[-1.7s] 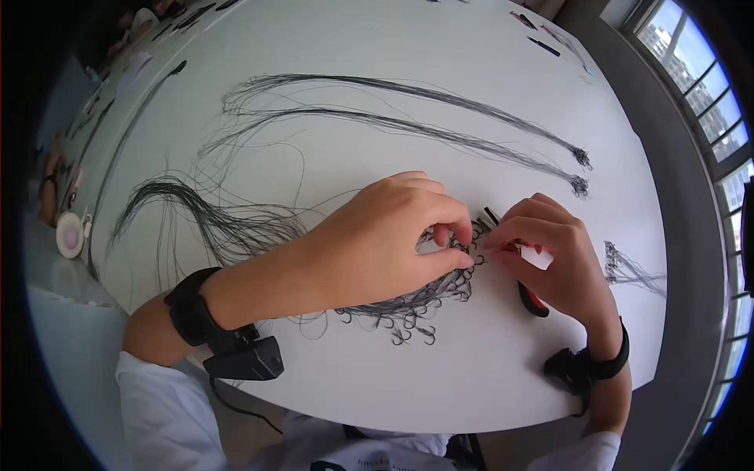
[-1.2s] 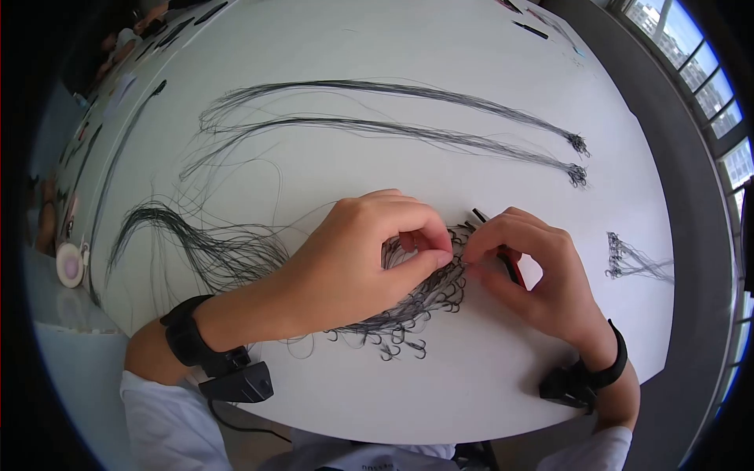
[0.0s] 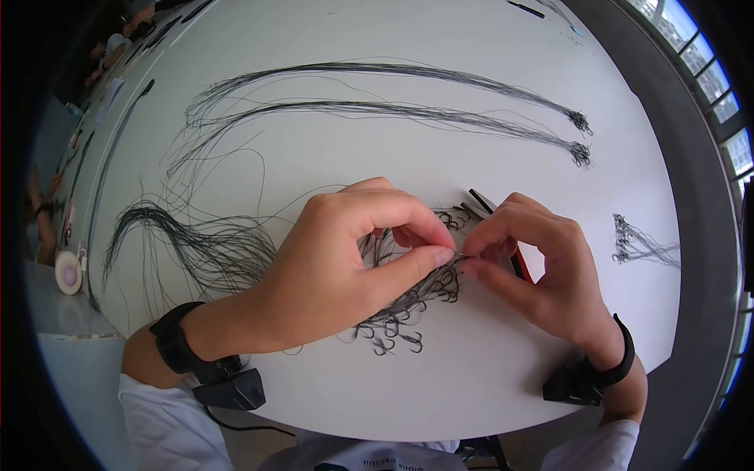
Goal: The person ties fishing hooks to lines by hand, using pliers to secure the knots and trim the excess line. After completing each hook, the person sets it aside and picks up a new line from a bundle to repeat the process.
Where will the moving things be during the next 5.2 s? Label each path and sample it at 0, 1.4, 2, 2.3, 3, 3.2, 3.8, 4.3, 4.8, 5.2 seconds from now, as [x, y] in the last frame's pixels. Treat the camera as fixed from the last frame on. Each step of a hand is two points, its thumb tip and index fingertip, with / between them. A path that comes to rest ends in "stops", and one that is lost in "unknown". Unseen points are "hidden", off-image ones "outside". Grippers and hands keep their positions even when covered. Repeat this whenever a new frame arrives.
fishing hook with line: [458, 254] [464, 253] [469, 246] [471, 261] [447, 322] [438, 343] [457, 283] [472, 288] [470, 280] [440, 230]
left hand: [430, 258]/[438, 246] [441, 257]/[445, 247] [434, 256]/[443, 255] [441, 259]/[452, 262] [391, 146]/[483, 251] [404, 157]/[476, 191] [393, 152]/[482, 204] [436, 278]/[451, 291] [442, 298]/[460, 315] [426, 246]/[439, 265]
right hand: [476, 270]/[475, 255] [470, 268]/[465, 254] [490, 253]/[485, 252] [487, 264]/[474, 274] [498, 260]/[497, 256] [472, 333]/[463, 332] [489, 276]/[486, 274] [487, 288]/[486, 279] [487, 278]/[484, 266] [507, 258]/[532, 232]

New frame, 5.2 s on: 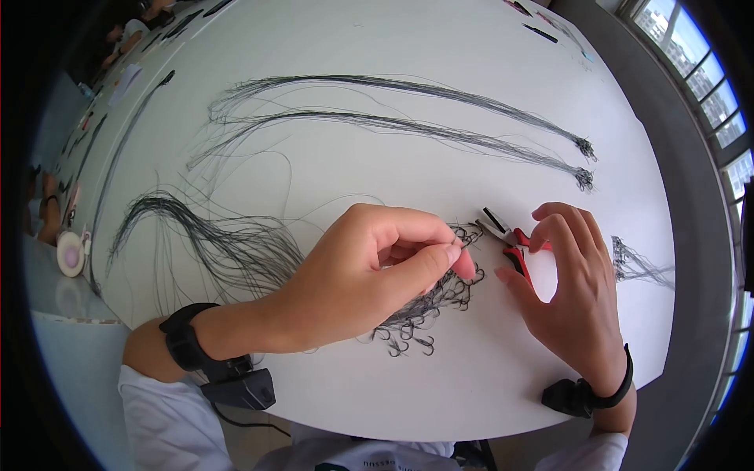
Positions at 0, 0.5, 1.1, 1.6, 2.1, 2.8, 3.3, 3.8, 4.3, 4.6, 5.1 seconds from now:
red and black pliers: [517, 243] [532, 228] [515, 255] [516, 254] [514, 248] [521, 239] stops
fishing hook with line: [462, 243] [456, 214] [462, 227] [462, 223] [446, 221] [466, 235] [497, 292] [585, 183] [590, 184] [580, 177] hidden
left hand: [450, 256]/[458, 274] [440, 228]/[453, 250] [447, 242]/[461, 255] [443, 240]/[457, 247] [433, 232]/[434, 259] [450, 253]/[452, 278] [469, 294]/[471, 304] [348, 86]/[380, 104] [250, 62]/[266, 56] [281, 90]/[292, 68] [445, 291]/[447, 281]
right hand: [515, 271]/[539, 248] [524, 249]/[543, 250] [499, 281]/[528, 281] [508, 269]/[527, 275] [507, 262]/[518, 268] [522, 257]/[535, 257] [505, 310]/[501, 307] [594, 187]/[584, 182] [595, 173]/[588, 173] [587, 177]/[583, 177] [505, 281]/[506, 272]

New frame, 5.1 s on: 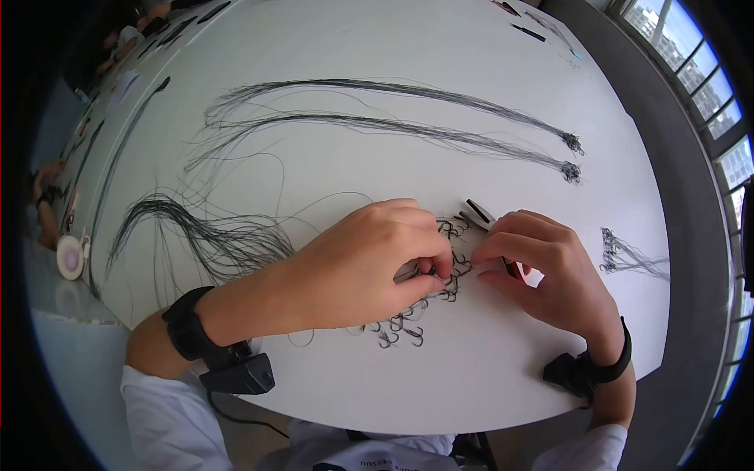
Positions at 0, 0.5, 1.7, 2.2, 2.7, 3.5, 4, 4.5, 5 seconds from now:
fishing hook with line: hidden [452, 261] [470, 274] [477, 256] [450, 316] [461, 287] [476, 295] [476, 285] [471, 286]
left hand: [433, 282]/[434, 272] [431, 268]/[439, 259] [444, 276]/[442, 285] [457, 265]/[447, 279] [403, 128]/[461, 169] [418, 164]/[465, 234] [453, 292]/[463, 303] [455, 292]/[474, 308] [452, 299]/[468, 312]
right hand: [492, 272]/[491, 262] [477, 274]/[478, 264] [486, 283]/[478, 281] [487, 264]/[490, 255] [463, 311]/[470, 303] [485, 291]/[490, 285] [488, 304]/[484, 290] [494, 294]/[489, 269] [487, 299]/[486, 275]

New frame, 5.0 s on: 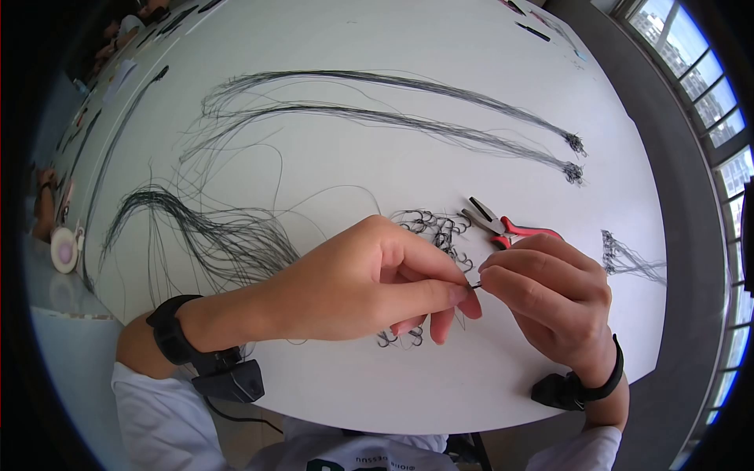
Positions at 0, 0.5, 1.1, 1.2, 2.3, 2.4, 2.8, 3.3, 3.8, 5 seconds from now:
fishing hook with line: [475, 286] [470, 292] [467, 290] [466, 292] [476, 290] [475, 290] [467, 299] [473, 294] [463, 265] [446, 209]
left hand: [456, 300]/[470, 313] [450, 299]/[465, 312] [449, 295]/[463, 300] [446, 295]/[460, 300] [461, 295]/[471, 312] [459, 299]/[472, 313] [439, 307]/[455, 308] [443, 303]/[456, 311] [454, 271]/[463, 284] [424, 221]/[439, 231]
right hand: [490, 300]/[491, 275] [489, 298]/[484, 278] [490, 297]/[481, 276] [489, 298]/[479, 275] [490, 288]/[486, 275] [491, 287]/[485, 274] [487, 304]/[482, 299] [493, 300]/[486, 281] [500, 263]/[509, 246] [505, 272]/[519, 266]

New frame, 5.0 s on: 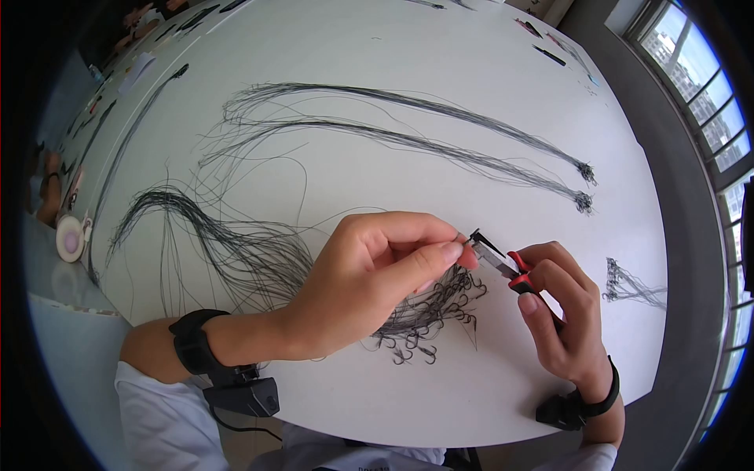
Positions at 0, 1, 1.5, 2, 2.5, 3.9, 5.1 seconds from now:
red and black pliers: [518, 274] [522, 273] [526, 273] [523, 267] [524, 268] [525, 255] [525, 255]
fishing hook with line: [469, 240] [470, 241] [474, 241] [459, 237] [459, 239] [493, 308] [580, 204]
left hand: [449, 251]/[460, 260] [452, 255]/[466, 265] [456, 260]/[464, 277] [450, 249]/[454, 269] [447, 247]/[450, 267] [462, 307]/[466, 310] [296, 84]/[295, 56]
right hand: [516, 299]/[530, 295] [515, 295]/[532, 291] [520, 290]/[535, 291] [522, 282]/[531, 284] [524, 281]/[532, 285] [512, 311]/[502, 332] [583, 206]/[581, 214]

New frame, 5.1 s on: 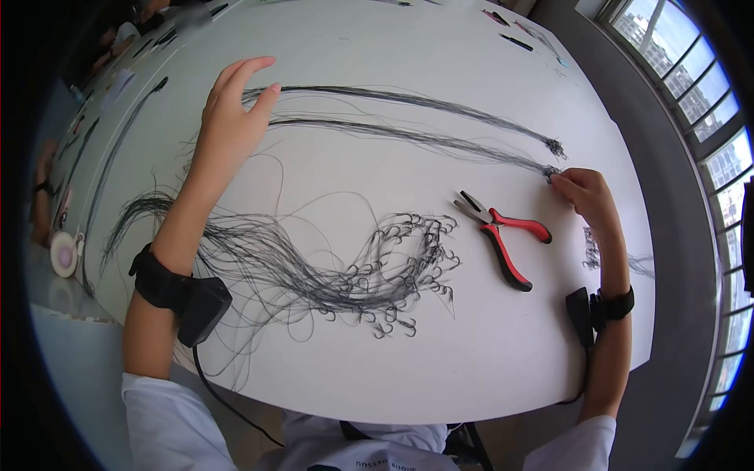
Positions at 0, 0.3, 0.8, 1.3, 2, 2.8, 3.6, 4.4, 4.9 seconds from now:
bundle of tied hook lines: [371, 130] [371, 130] [371, 130] [441, 129] [435, 95] [430, 99] [401, 94] stops
bundle of tied hook lines: [379, 95] [379, 95] [379, 95] [379, 95] [379, 95] [428, 100] [401, 92] stops
left hand: [270, 86]/[268, 60] [323, 120]/[335, 87] [375, 145]/[401, 86] [360, 122]/[359, 117] [336, 86]/[335, 80] [341, 89]/[338, 84] [427, 279]/[432, 210] [446, 199]/[448, 188] [449, 203]/[456, 198]
right hand: [554, 178]/[553, 187] [562, 178]/[562, 185] [549, 186]/[553, 150] [554, 170]/[555, 164] [554, 140]/[554, 131] [561, 132]/[557, 130] [505, 247]/[513, 211] [473, 208]/[474, 191] [481, 207]/[479, 220]

